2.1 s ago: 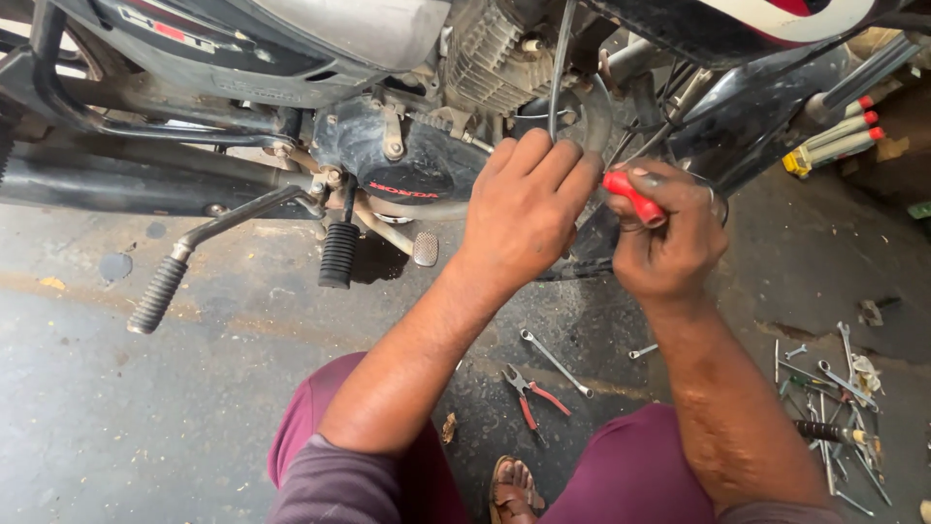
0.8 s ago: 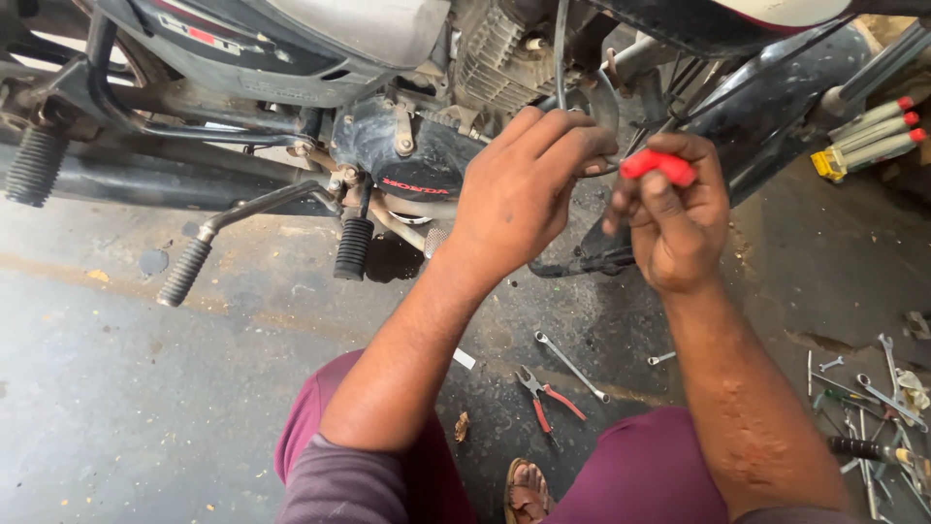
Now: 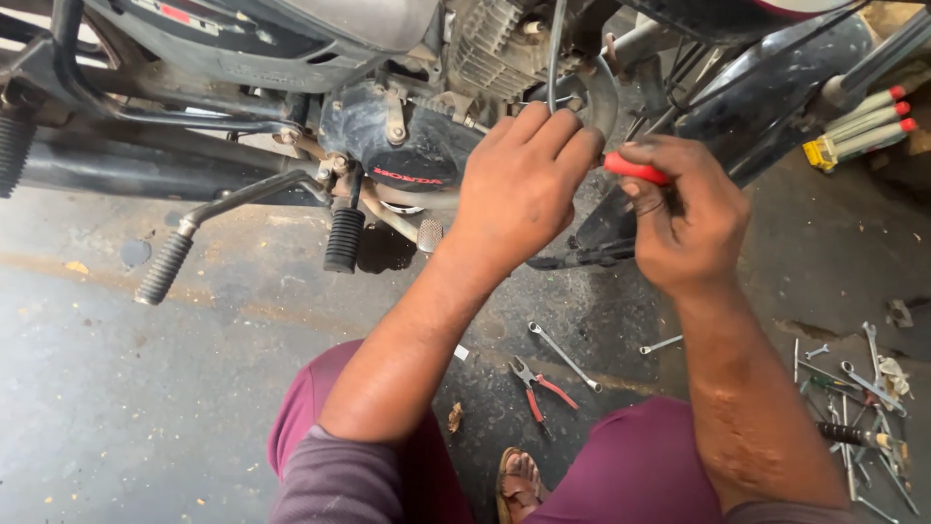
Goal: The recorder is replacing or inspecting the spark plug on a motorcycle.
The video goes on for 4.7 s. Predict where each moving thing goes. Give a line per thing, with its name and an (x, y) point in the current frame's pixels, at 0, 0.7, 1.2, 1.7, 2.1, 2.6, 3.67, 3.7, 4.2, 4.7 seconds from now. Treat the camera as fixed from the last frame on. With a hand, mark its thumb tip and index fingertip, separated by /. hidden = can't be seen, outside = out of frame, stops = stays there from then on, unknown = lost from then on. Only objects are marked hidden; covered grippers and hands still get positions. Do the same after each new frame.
red spark plug cap: (636, 169) (603, 173) (630, 159) (612, 170) (628, 166) (619, 163) (628, 174) (628, 174) (639, 167) (645, 169)
grey spark plug wire: (554, 61) (560, 67) (556, 73) (554, 65) (564, 61) (555, 63) (550, 65) (551, 65) (574, 71) (575, 68)
left hand: (570, 167)/(590, 143) (584, 178)/(583, 154) (575, 173)/(600, 139) (571, 173)/(575, 159) (596, 181)/(583, 160) (580, 177)/(574, 155) (586, 168)/(575, 150) (586, 168)/(576, 151) (581, 176)/(597, 157) (602, 171)/(595, 155)
right hand: (626, 171)/(635, 152) (615, 170)/(618, 175) (629, 170)/(637, 145) (606, 170)/(617, 173) (610, 170)/(633, 165) (608, 176)/(638, 163) (607, 170)/(624, 154) (608, 171)/(623, 157) (622, 178)/(652, 159) (628, 176)/(654, 156)

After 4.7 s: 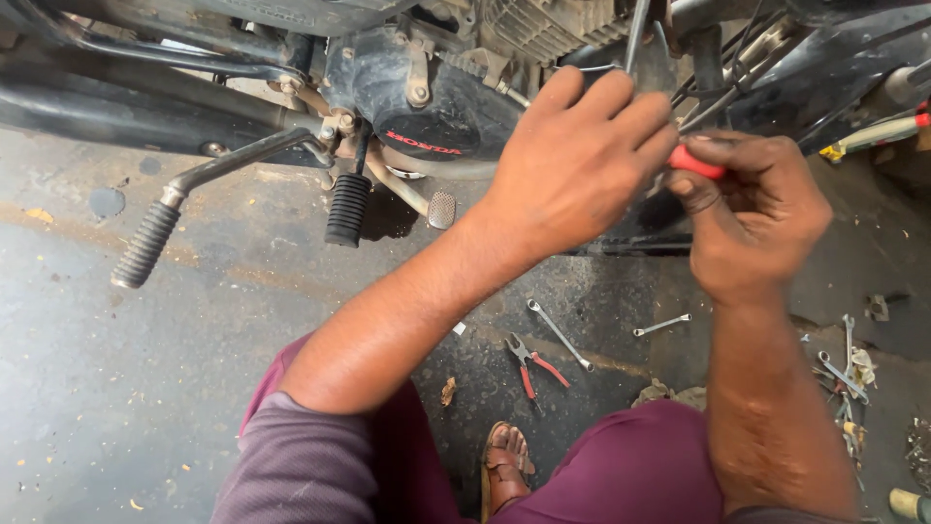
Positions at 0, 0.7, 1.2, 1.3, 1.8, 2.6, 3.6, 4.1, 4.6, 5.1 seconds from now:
red spark plug cap: (695, 163) (682, 154) (685, 163) (687, 161) (695, 155) (686, 141) (662, 142) (673, 134) (692, 140) (691, 132)
grey spark plug wire: (637, 36) (636, 38) (623, 33) (624, 32) (636, 29) (616, 32) (610, 31) (602, 24) (615, 23) (621, 28)
left hand: (649, 161)/(644, 142) (644, 162)/(650, 144) (649, 168)/(657, 124) (647, 165)/(655, 122) (650, 155)/(646, 137) (642, 138)/(642, 122) (626, 138)/(629, 129) (630, 139)/(627, 122) (623, 142)/(633, 121) (623, 149)/(634, 131)
right hand: (675, 169)/(708, 148) (664, 168)/(705, 161) (717, 141)/(701, 147) (714, 151)/(701, 148) (666, 155)/(696, 152) (676, 128)/(683, 118) (670, 139)/(673, 126) (694, 105)/(682, 93) (662, 129)/(665, 117) (684, 130)/(715, 109)

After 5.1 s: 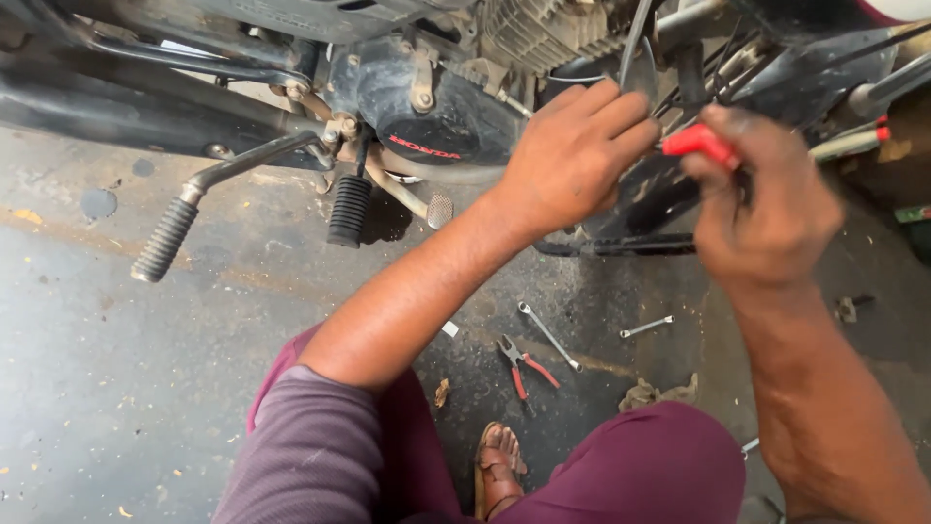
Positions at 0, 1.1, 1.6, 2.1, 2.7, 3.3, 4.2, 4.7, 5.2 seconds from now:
red spark plug cap: (700, 141) (688, 161) (679, 160) (669, 169) (677, 169) (687, 163) (679, 163) (676, 163) (677, 150)
right hand: (693, 139)/(724, 120) (669, 185)/(685, 153) (693, 153)/(682, 128) (666, 171)/(678, 148) (680, 173)/(694, 159) (679, 169)/(715, 140) (704, 153)/(698, 138) (699, 153)/(705, 134) (708, 133)/(673, 170)

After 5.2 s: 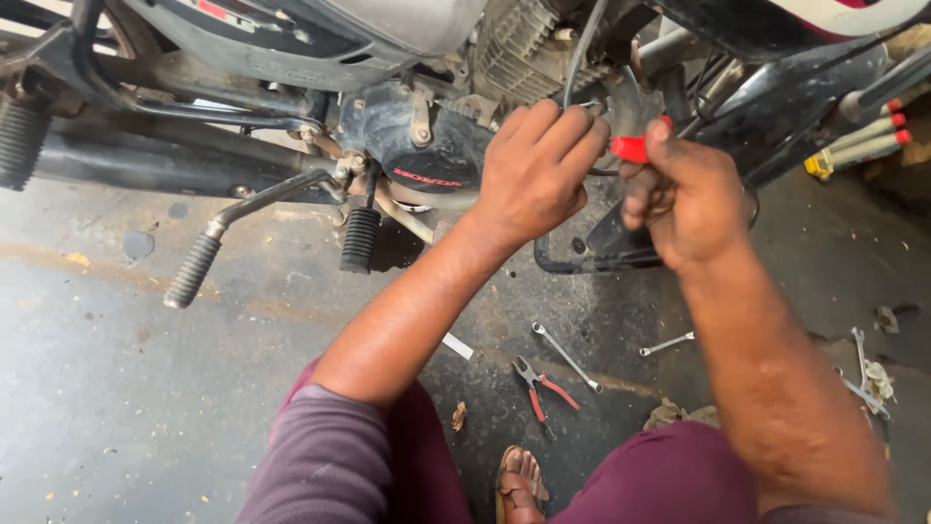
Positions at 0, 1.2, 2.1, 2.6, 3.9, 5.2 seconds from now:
red spark plug cap: (636, 147) (634, 144) (610, 161) (617, 138) (615, 147) (600, 133)
grey spark plug wire: (579, 54) (571, 60) (562, 57) stops
left hand: (582, 153)/(602, 126) (574, 160)/(589, 133) (559, 160)/(576, 137) (566, 156)/(576, 135) (555, 151)/(579, 122) (554, 144)/(568, 129)
right hand: (661, 128)/(635, 166) (637, 149)/(644, 155) (608, 176)/(614, 139) (619, 137)/(634, 118) (628, 139)/(619, 118) (587, 146)/(605, 97)

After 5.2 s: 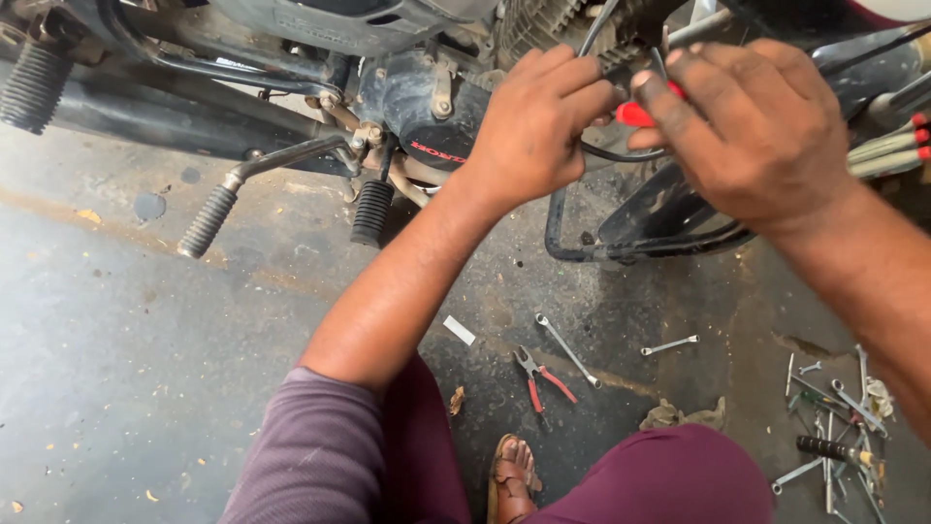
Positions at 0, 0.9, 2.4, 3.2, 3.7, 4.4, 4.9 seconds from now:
red spark plug cap: (640, 112) (643, 97) (639, 134) (651, 102) (639, 103) (634, 128) (636, 115)
grey spark plug wire: (596, 29) (572, 31) (589, 36) (578, 43) (586, 45) (572, 45) (576, 46)
left hand: (584, 123)/(602, 108) (575, 118)/(601, 87) (595, 123)/(599, 109) (574, 119)/(585, 103) (590, 122)/(594, 111) stops
right hand: (625, 125)/(651, 73) (632, 95)/(641, 120) (647, 150)/(660, 119) (639, 130)/(658, 127) (658, 106)/(649, 74) (622, 167)/(647, 113) (619, 122)/(659, 93)

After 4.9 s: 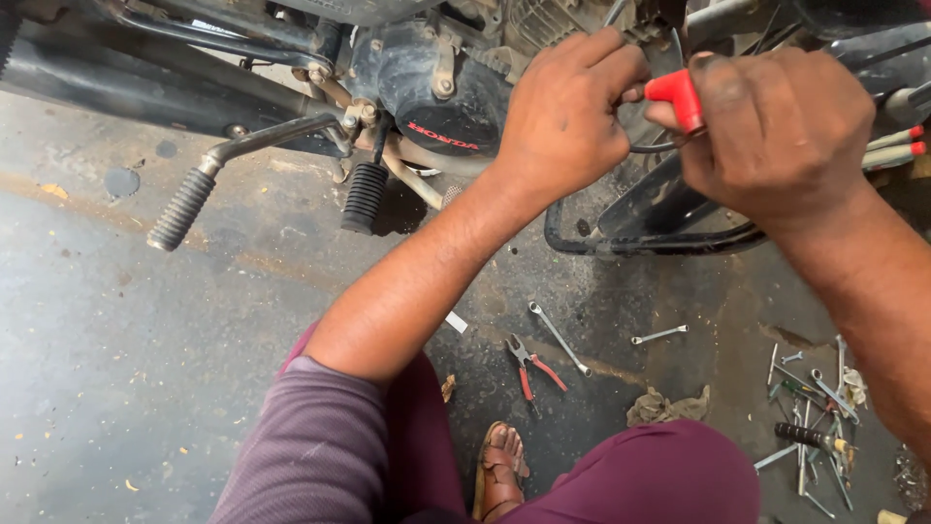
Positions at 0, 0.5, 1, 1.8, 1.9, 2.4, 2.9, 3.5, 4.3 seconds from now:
red spark plug cap: (678, 95) (692, 84) (668, 98) (679, 124) (667, 110) outside (671, 5) (670, 12) (659, 27)
grey spark plug wire: (614, 13) (617, 15) (624, 12) (643, 7) (640, 2) outside outside outside outside
left hand: (620, 96)/(627, 86) (613, 103)/(628, 88) (621, 92)/(625, 81) (613, 110)/(641, 92) (603, 113)/(637, 87) (558, 70)/(570, 8) (550, 92)/(559, 46) (552, 114)/(556, 85) (602, 102)/(647, 38)
right hand: (657, 101)/(707, 71) (670, 78)/(706, 68) (698, 77)/(694, 63) (694, 122)/(667, 112) (666, 132)/(666, 101) (683, 24)/outside (684, 34)/outside (681, 32)/(696, 7) (669, 95)/(691, 50)

